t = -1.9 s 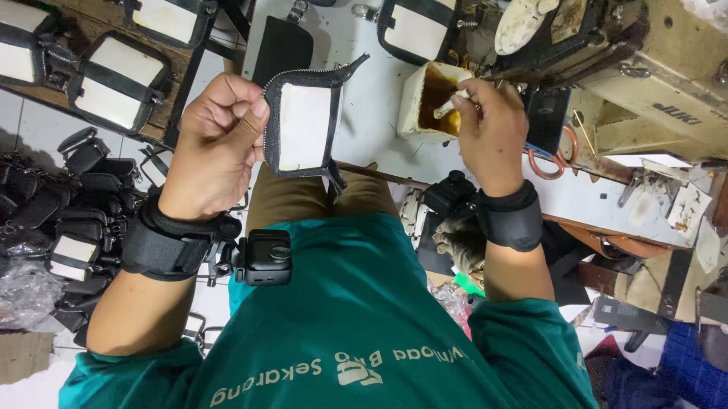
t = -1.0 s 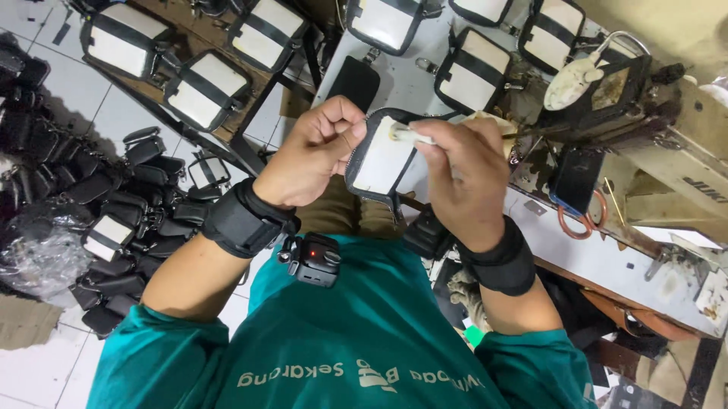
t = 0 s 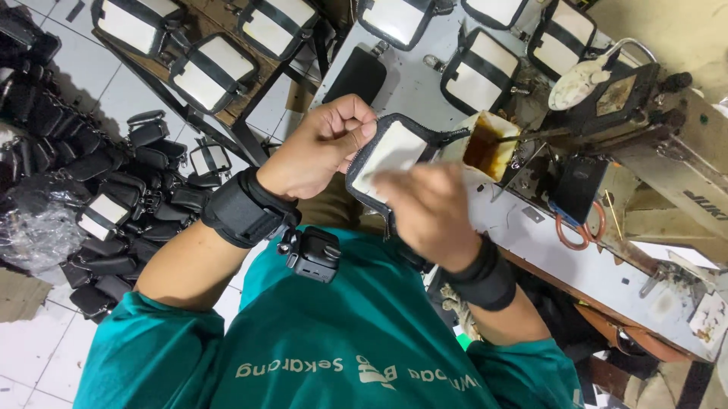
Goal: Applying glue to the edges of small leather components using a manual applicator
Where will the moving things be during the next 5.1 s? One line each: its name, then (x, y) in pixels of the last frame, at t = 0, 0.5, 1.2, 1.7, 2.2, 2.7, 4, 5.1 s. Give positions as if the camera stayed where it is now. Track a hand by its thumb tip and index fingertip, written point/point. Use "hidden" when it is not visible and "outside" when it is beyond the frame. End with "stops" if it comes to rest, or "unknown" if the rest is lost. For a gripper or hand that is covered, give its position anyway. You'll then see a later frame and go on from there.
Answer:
black zipper pouch with white panels: (390, 161) (381, 164) (377, 157) (409, 131) (421, 98) (415, 97) (376, 93) (414, 113)
small white glue brush: (379, 182) (407, 183) (467, 186) (480, 154) (453, 153) (445, 157) (509, 163) (447, 109)
left hand: (375, 125)/(375, 129) (363, 122)/(365, 126) (345, 103)/(355, 109) (320, 103)/(336, 107) (371, 146)/(377, 139) (358, 125)/(361, 125) (321, 120)/(317, 119) (367, 141)/(367, 137)
right hand: (387, 185)/(369, 184) (429, 189)/(415, 177) (486, 177)/(479, 173) (508, 152)/(496, 144) (477, 158)/(474, 153) (472, 161)/(469, 156) (517, 154)/(523, 152) (467, 111)/(464, 98)

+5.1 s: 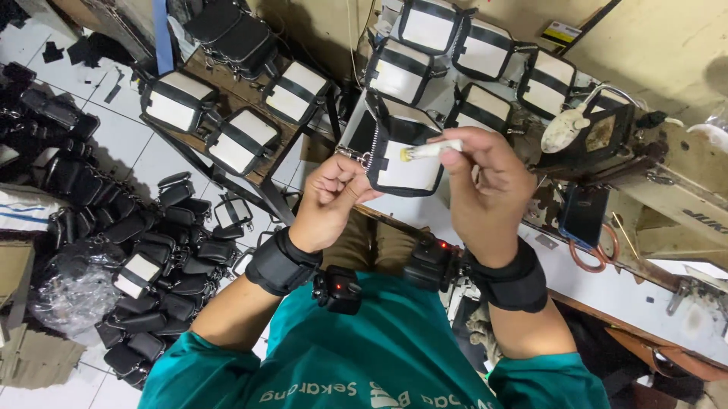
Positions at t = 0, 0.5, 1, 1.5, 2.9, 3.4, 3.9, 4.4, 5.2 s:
black zipper pouch with white panels: (406, 153) (404, 159) (403, 162) (399, 158) (401, 169) (398, 174) (396, 148) (399, 150) (399, 163)
small white glue brush: (431, 150) (413, 144) (410, 151) (399, 168) (387, 183) (406, 164) (433, 201) (427, 184) (411, 162)
left hand: (367, 180)/(366, 177) (369, 181)/(371, 179) (369, 179)/(373, 175) (367, 176)/(371, 171) (370, 176)/(374, 177) (365, 177)/(370, 177) (344, 156)/(347, 154) (353, 163)/(357, 162) (361, 166)/(367, 165)
right hand: (447, 151)/(445, 140) (424, 142)/(429, 129) (420, 149)/(422, 138) (400, 164)/(406, 156) (403, 185)/(388, 186) (418, 176)/(407, 174) (449, 195)/(447, 192) (436, 188)/(441, 179) (430, 177)/(415, 182)

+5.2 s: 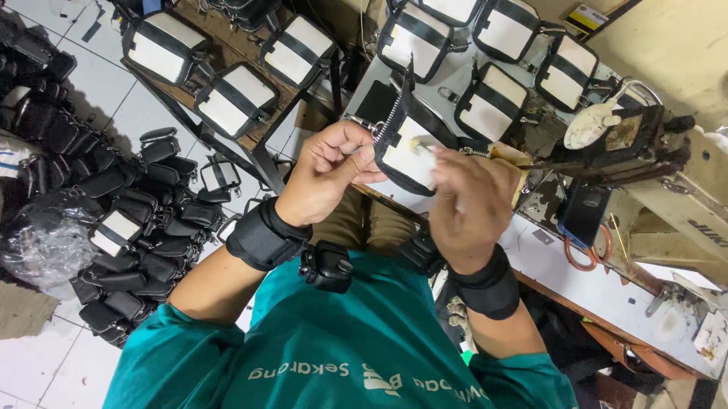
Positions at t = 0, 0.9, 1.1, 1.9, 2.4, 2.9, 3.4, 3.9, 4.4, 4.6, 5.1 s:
black zipper pouch with white panels: (414, 148) (408, 119) (368, 108) (385, 142) (393, 150) (410, 161) (416, 167) (415, 171) (412, 159) stops
small white glue brush: (430, 149) (427, 168) (484, 175) (502, 171) (505, 186) (556, 164) (440, 144) (429, 151) (414, 172) (410, 183) (402, 198)
left hand: (373, 148)/(379, 147) (378, 144)/(378, 144) (337, 132)/(334, 127) (352, 150)/(348, 151) (359, 154)/(359, 157) (382, 162)/(383, 163) (390, 167)/(393, 172) (391, 168)/(396, 172) (387, 162)/(391, 166) (388, 162)/(395, 164) (388, 155)/(384, 162)
right hand: (449, 166)/(432, 170) (447, 169)/(448, 163) (498, 178)/(502, 171) (501, 165)/(507, 163) (507, 178)/(507, 175) (574, 162)/(577, 152) (455, 144)/(452, 134) (445, 148)/(437, 143) (429, 171)/(422, 163) (423, 184)/(418, 176) (415, 200)/(408, 190)

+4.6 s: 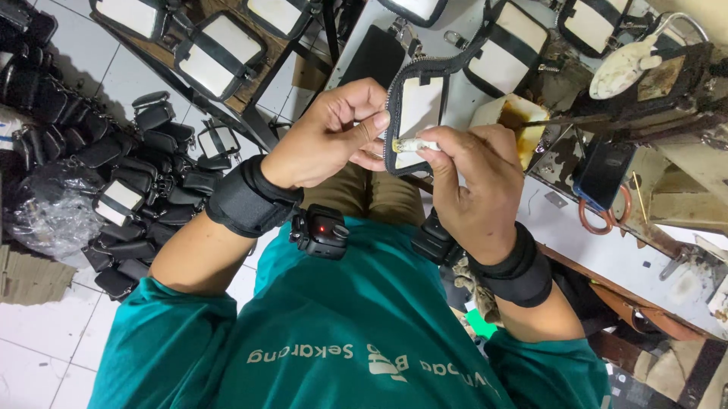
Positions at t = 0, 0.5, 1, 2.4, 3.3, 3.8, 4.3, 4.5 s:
black zipper pouch with white panels: (419, 117) (415, 118) (414, 123) (403, 122) (400, 125) (394, 118) (385, 112) (387, 110)
small white glue brush: (416, 145) (407, 162) (398, 171) (421, 174) (412, 179) (496, 167) (523, 135) (516, 129)
left hand: (390, 121)/(398, 123) (390, 113)/(386, 121) (389, 114)/(382, 123) (372, 112)/(371, 117) (368, 114)/(373, 118) (356, 113)/(358, 114) (348, 110)/(350, 106) (351, 102)/(349, 107)
right hand: (431, 145)/(424, 136) (422, 164)/(414, 154) (435, 161)/(408, 173) (445, 174)/(430, 184) (430, 180)/(418, 188) (530, 168)/(526, 171) (534, 139)/(530, 131) (532, 133)/(518, 122)

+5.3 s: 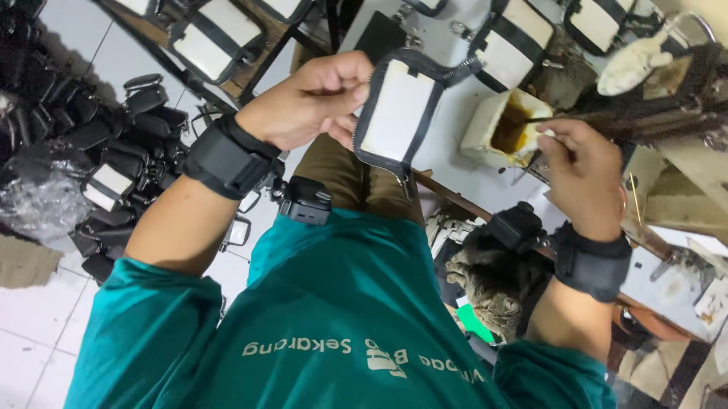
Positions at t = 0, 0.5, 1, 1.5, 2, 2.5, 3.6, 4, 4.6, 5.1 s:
black zipper pouch with white panels: (398, 111) (403, 136) (401, 136) (396, 131) (406, 138) (407, 142) (400, 149) (393, 95) outside outside
small white glue brush: (546, 134) (408, 174) (380, 168) (395, 185) (387, 174) (396, 154) (443, 129) (490, 149) (528, 167) (498, 163)
left hand: (371, 98)/(363, 102) (387, 112)/(392, 126) (385, 113)/(391, 126) (374, 107)/(379, 118) (391, 119)/(391, 129) (394, 123)/(394, 135) (375, 130)/(376, 139) (354, 89)/(357, 88) outside outside
right hand: (544, 138)/(539, 130) (441, 162)/(426, 173) (418, 157)/(388, 173) (415, 191)/(405, 196) (425, 174)/(398, 182) (421, 164)/(396, 162) (464, 133)/(452, 122) (506, 147)/(504, 140) (545, 179)/(544, 167) (512, 171)/(512, 157)

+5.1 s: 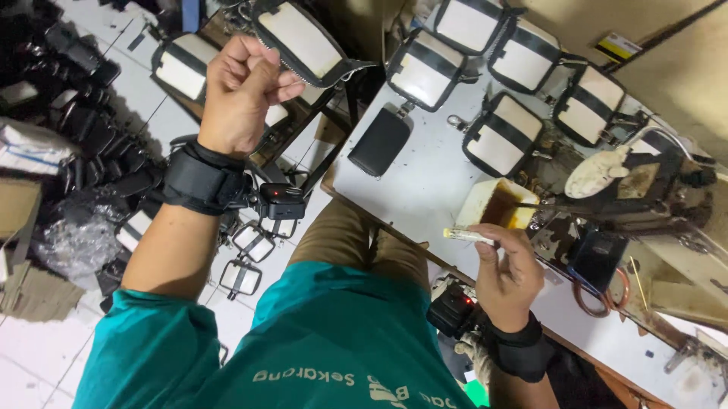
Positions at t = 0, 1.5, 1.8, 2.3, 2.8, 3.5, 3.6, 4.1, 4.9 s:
black zipper pouch with white panels: (300, 41) outside (471, 5) (466, 3) outside outside outside (471, 8) (471, 8)
small white glue brush: (469, 236) (490, 232) (486, 232) (486, 230) (483, 229) (483, 233) (483, 233) (481, 233) (469, 224)
left hand: (277, 57)/(269, 57) (468, 11)/(464, 12) (453, 37)/(453, 35) outside (454, 14)/(453, 18) (461, 25)/(459, 22) (460, 26)/(462, 24) (447, 22)/(450, 22) (306, 148)/(302, 146)
right hand: (481, 244)/(482, 232) (500, 237)/(496, 228) (496, 238)/(493, 227) (495, 236)/(492, 224) (493, 235)/(492, 224) (493, 237)/(489, 227) (493, 238)/(487, 228) (493, 240)/(490, 228) (481, 226)/(483, 220)

